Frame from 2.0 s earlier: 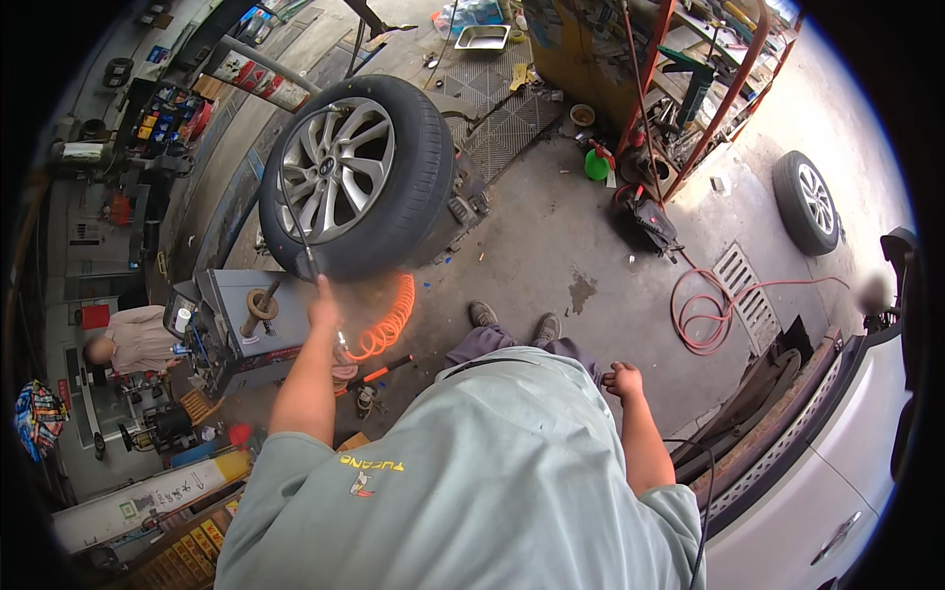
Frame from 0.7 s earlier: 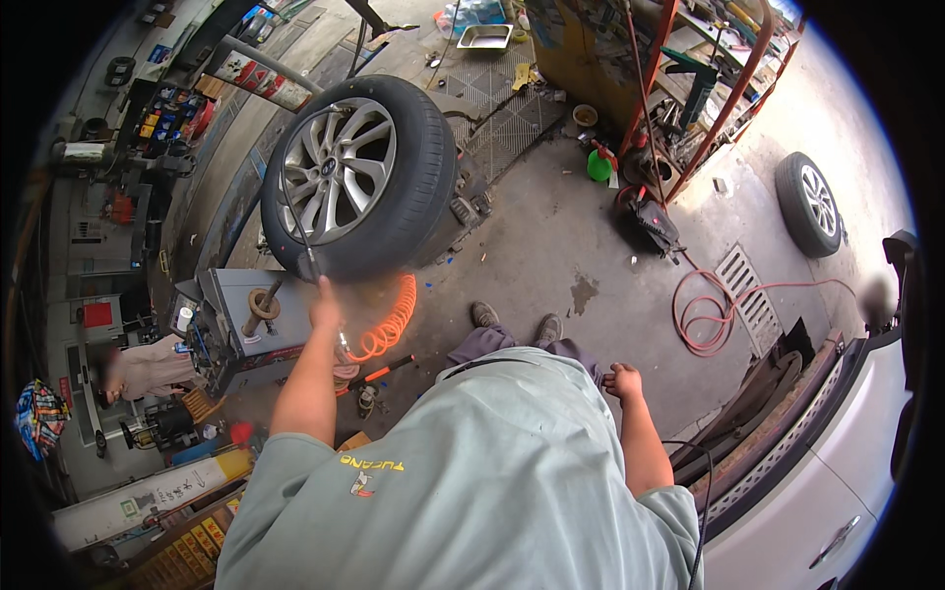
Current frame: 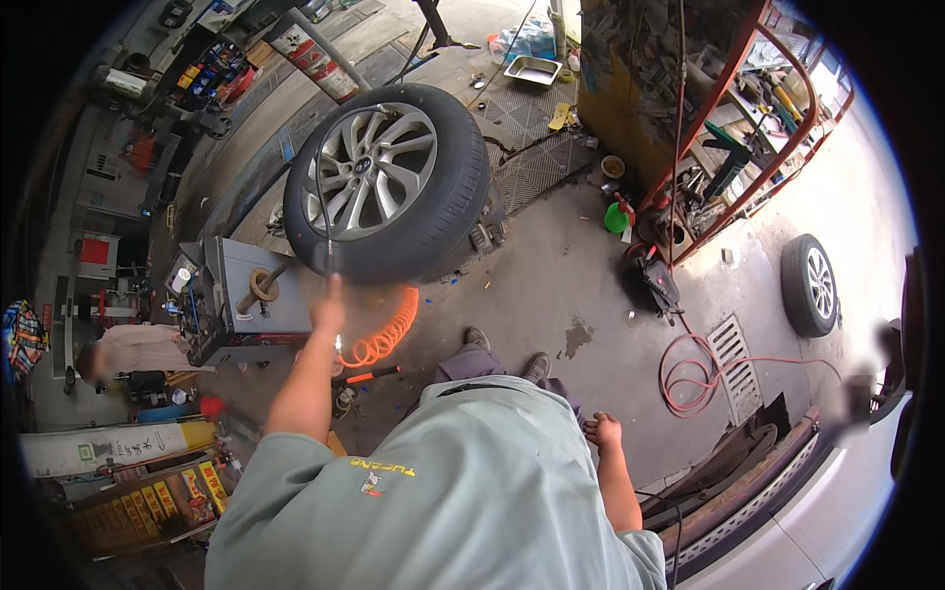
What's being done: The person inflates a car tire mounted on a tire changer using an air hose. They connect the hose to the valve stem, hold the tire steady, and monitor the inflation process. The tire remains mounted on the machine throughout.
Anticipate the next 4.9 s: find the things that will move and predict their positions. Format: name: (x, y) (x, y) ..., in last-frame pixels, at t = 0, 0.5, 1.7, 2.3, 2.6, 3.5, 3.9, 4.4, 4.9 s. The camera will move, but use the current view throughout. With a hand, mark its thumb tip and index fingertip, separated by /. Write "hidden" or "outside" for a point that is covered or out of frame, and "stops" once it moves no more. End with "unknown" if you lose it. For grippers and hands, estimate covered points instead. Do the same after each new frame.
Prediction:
tire inflator gauge with air hose: (326, 257) (329, 232) (359, 217) (352, 215) (332, 213) (333, 225) stops
left hand: (335, 274)/(333, 294) (338, 264)/(315, 271) (353, 259)/(345, 253) (341, 240)/(336, 249) (334, 239)/(331, 252) (333, 247)/(331, 255) stops
right hand: (598, 413)/(593, 414) (614, 375)/(611, 378) (354, 206)/(364, 207) (455, 169)/(464, 170) (453, 158)/(461, 156) stops

